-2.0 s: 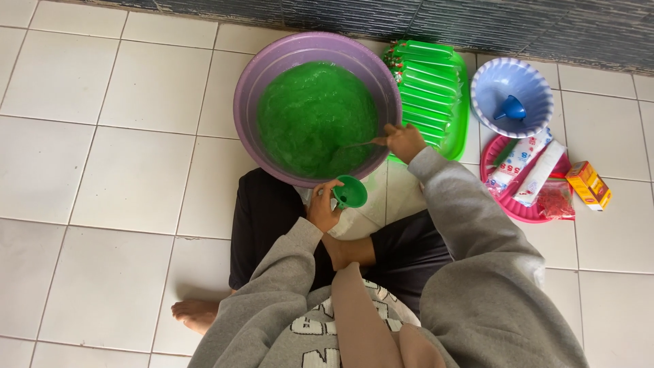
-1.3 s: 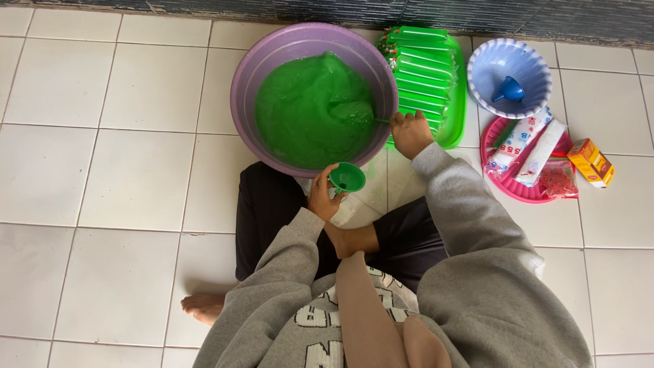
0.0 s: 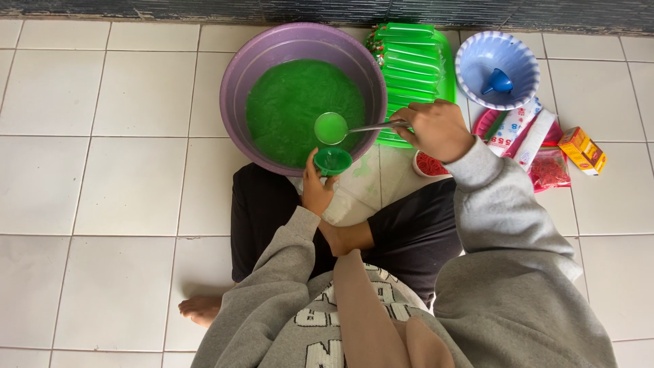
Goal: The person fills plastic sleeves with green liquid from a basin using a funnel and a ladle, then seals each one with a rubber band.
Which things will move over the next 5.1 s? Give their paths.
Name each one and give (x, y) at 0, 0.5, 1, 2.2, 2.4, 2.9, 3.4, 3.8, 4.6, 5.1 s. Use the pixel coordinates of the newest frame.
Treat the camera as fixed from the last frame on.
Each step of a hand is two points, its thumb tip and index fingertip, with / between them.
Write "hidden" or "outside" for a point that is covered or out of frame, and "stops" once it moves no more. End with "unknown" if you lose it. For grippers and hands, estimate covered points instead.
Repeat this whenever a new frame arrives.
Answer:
metal ladle: (368, 128) (373, 124) (386, 77) (366, 121) (373, 115) (390, 103) (379, 114) (379, 108) (382, 102) (381, 101)
green funnel: (332, 160) (325, 133) (321, 121) (317, 130) (316, 129) (325, 130) (322, 125) stops
left hand: (339, 174)/(314, 150) (330, 142)/(303, 114) (320, 133)/(298, 103) (325, 146)/(296, 113) (325, 145)/(297, 111) (334, 146)/(308, 117) (332, 139)/(303, 105) (329, 138)/(300, 105) (322, 135)/(302, 104) (320, 139)/(304, 105)
right hand: (398, 129)/(399, 123) (415, 137)/(417, 129) (427, 114)/(428, 112) (389, 117)/(386, 117) (405, 108)/(403, 108) (437, 90)/(438, 85) (417, 119)/(423, 104) (420, 115)/(427, 100) (430, 106)/(438, 94) (427, 109)/(435, 98)

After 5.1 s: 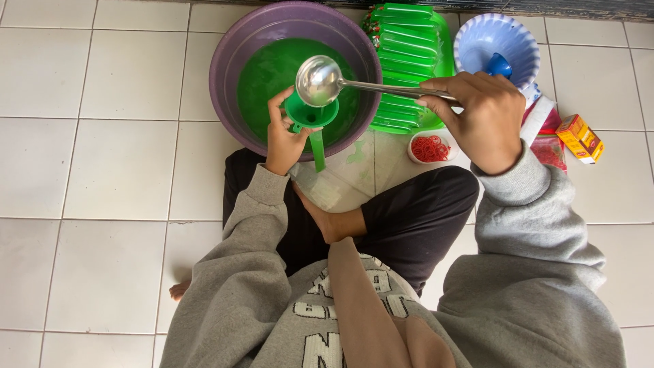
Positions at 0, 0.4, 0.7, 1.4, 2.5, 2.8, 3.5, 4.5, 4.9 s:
metal ladle: (370, 87) (386, 111) (365, 119) (364, 185) stops
green funnel: (311, 110) (308, 118) (319, 125) (348, 157) (383, 159) (379, 167) stops
clear plastic sleeve: (317, 150) (316, 155) (321, 158) hidden (354, 159) (364, 153) (366, 154) (378, 183) (376, 193)
left hand: (311, 127)/(293, 92) (310, 126)/(287, 94) (323, 134)/(299, 102) (346, 163)/(340, 148) (355, 157)/(351, 144) (360, 148)/(351, 138) (381, 158)/(378, 151) (380, 158)/(372, 168) (377, 169)/(365, 177)
right hand: (418, 96)/(427, 85) (417, 121)/(417, 113) (385, 133)/(389, 132) (363, 206)/(361, 205) (381, 171)/(385, 168) (374, 161)/(371, 153) (373, 146)/(372, 143) (394, 190)/(372, 166) (380, 172)/(354, 166)

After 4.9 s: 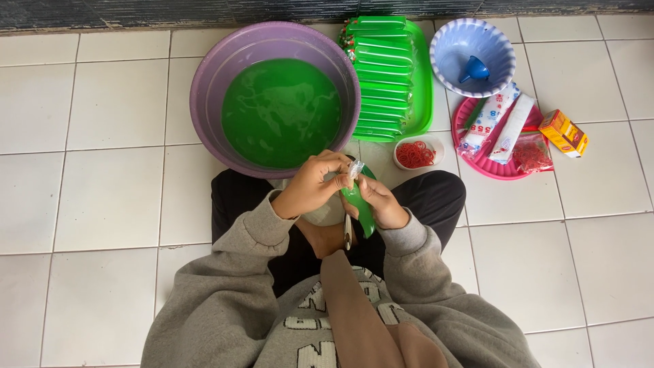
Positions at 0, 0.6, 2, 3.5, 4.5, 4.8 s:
clear plastic sleeve: (359, 201) (349, 197) (363, 167) (377, 176) (343, 192) (345, 203)
red rubber band: hidden hidden hidden (376, 152) (347, 173) (349, 169)
left hand: (356, 178)/(345, 186) (350, 172)/(346, 185) (378, 147)/(373, 155) (371, 150)/(372, 159) (327, 172)/(334, 179) (337, 180)/(340, 182)
right hand: (363, 180)/(337, 176) (347, 208)/(341, 183) (396, 160)/(394, 157) (379, 154)/(381, 154) (366, 170)/(363, 171) (368, 160)/(364, 162)

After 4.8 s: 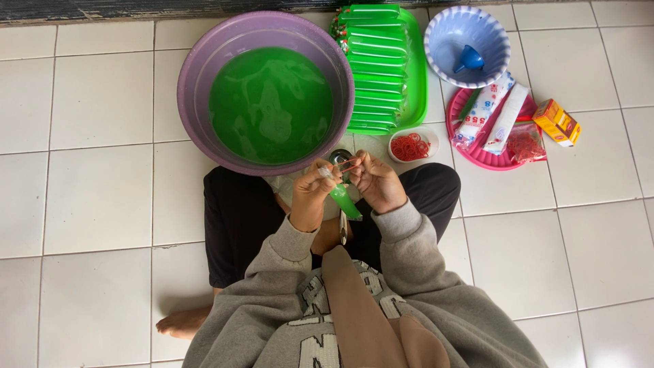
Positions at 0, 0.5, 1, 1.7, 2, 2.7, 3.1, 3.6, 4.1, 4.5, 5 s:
clear plastic sleeve: (343, 199) (353, 188) (379, 227) (386, 205) (378, 228) (367, 175) (336, 225) (338, 177) (306, 181) (293, 184) hidden
red rubber band: (346, 165) hidden hidden hidden hidden hidden hidden hidden (307, 179) (294, 187) hidden
left hand: (335, 177)/(338, 179) (335, 163)/(341, 170) (370, 201)/(366, 202) (355, 186)/(352, 192) (338, 168)/(342, 176) (353, 182)/(349, 192) (349, 180)/(346, 188) (334, 168)/(336, 174) (301, 165)/(303, 170) (272, 163)/(283, 168) (328, 173)/(326, 178)
right hand: (365, 155)/(361, 157) (361, 157)/(357, 161) (367, 186)/(369, 181) (370, 155)/(367, 155) (366, 193)/(363, 192) (352, 176)/(352, 175) (360, 183)/(352, 184) (335, 197)/(345, 174) (314, 200)/(312, 180) (309, 196)/(302, 206) (326, 192)/(318, 183)

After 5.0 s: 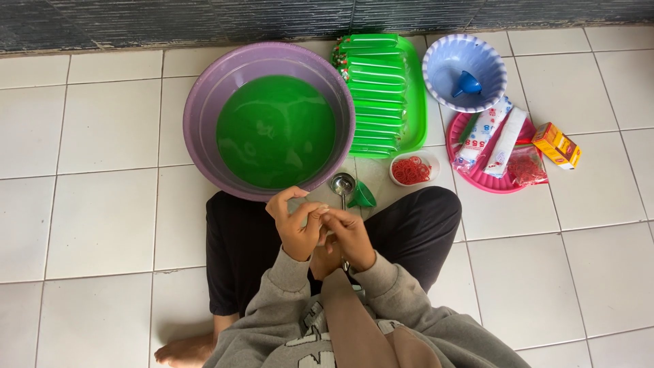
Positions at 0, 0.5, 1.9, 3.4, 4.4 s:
clear plastic sleeve: hidden hidden (337, 207) (336, 228) (323, 226)
left hand: (326, 202)/(324, 207) (338, 210)/(334, 212) (339, 217)/(350, 226) (328, 219)/(321, 212) (314, 212)/(319, 220)
right hand: (325, 219)/(317, 209) (328, 222)/(331, 227) (350, 214)/(361, 199) (340, 217)/(340, 213) (337, 249)/(343, 244)

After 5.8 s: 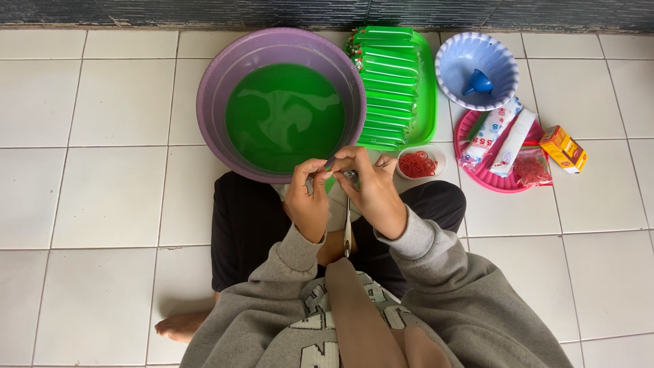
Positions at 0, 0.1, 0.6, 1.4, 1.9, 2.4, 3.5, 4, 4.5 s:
clear plastic sleeve: (329, 179) (328, 179) (337, 180) (400, 82) (394, 34) (397, 35) hidden hidden hidden
clear plastic sleeve: hidden hidden hidden hidden hidden hidden hidden (310, 190) (323, 186)
left hand: (324, 168)/(322, 163) (323, 167)/(321, 162) (323, 163)/(322, 157) (371, 80)/(369, 75) (366, 37)/(370, 34) (336, 73)/(345, 61) (290, 191)/(269, 185) (298, 192)/(281, 184) (312, 185)/(308, 179)
right hand: (336, 175)/(337, 158) (335, 171)/(335, 156) (339, 197)/(334, 174) (429, 87)/(436, 72) (417, 44)/(415, 35) (452, 96)/(449, 87) (313, 202)/(317, 187) (315, 191)/(314, 191) (334, 179)/(331, 174)

